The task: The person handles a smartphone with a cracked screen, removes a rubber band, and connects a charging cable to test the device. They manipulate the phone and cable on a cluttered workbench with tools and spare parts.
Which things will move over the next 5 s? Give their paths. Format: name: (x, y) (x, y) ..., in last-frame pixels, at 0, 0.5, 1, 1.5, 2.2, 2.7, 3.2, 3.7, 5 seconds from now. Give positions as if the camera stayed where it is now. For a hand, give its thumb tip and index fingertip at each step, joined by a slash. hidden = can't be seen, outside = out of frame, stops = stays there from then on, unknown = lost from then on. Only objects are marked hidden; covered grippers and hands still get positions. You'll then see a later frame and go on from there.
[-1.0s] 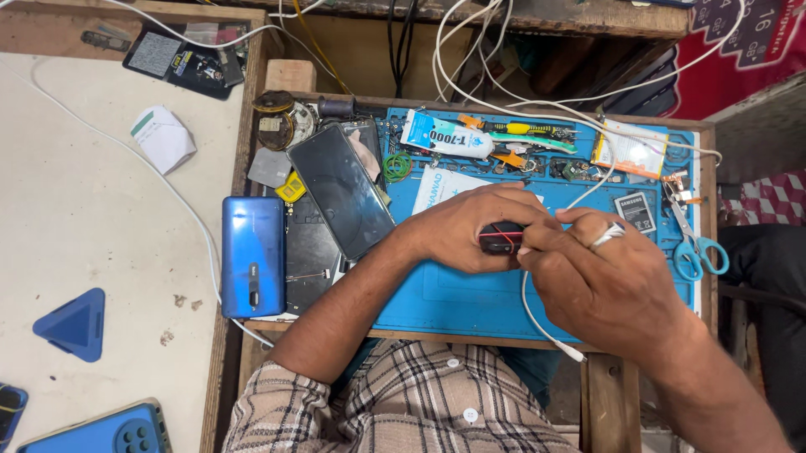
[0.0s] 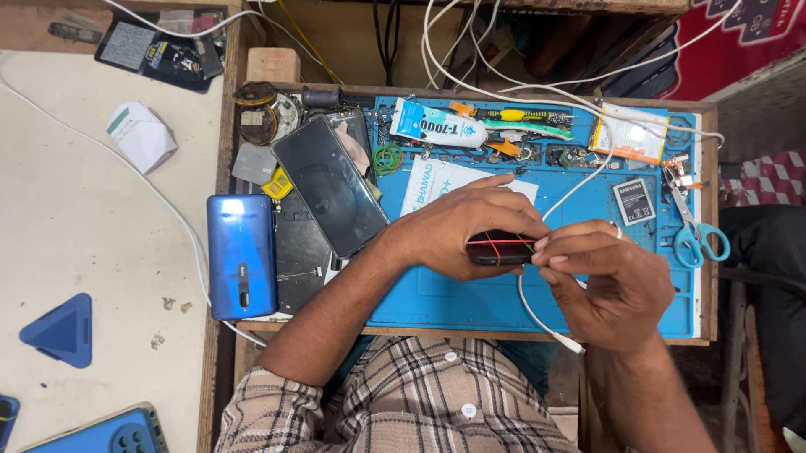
dark smartphone wrapped with rubber bands: (502, 248) (503, 242) (504, 237) (501, 234) (499, 236) (501, 235) (502, 239) (504, 240) (504, 230)
left hand: (513, 273)/(546, 242) (513, 270)/(547, 236) (509, 266)/(551, 231) (509, 271)/(540, 232) (512, 268)/(539, 238) (509, 268)/(544, 232) (508, 268)/(541, 237) (511, 266)/(552, 224) (517, 267)/(550, 223)
right hand: (539, 261)/(561, 261) (531, 259)/(558, 259) (527, 245)/(538, 253) (527, 240)/(537, 250) (519, 250)/(535, 256) (525, 255)/(536, 256) (527, 259)/(535, 260) (539, 287)/(532, 262) (540, 239)/(554, 235)

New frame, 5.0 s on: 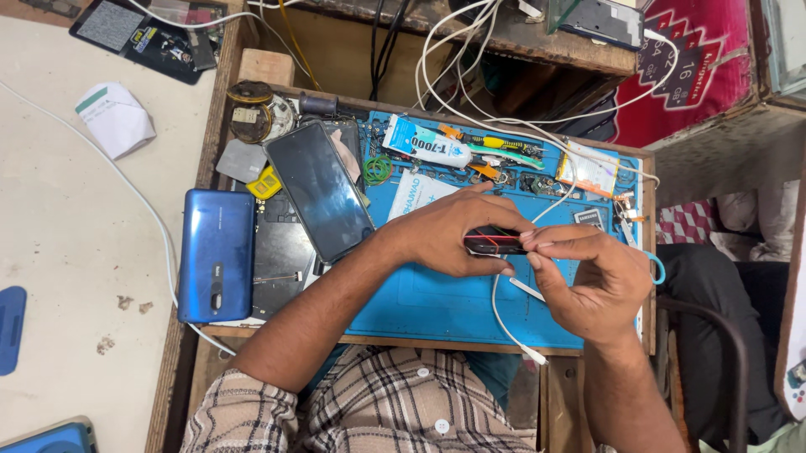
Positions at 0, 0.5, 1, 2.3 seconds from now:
right hand: (531, 250)/(546, 247) (579, 224)/(583, 222) (556, 203)/(568, 201) (516, 251)/(530, 248)

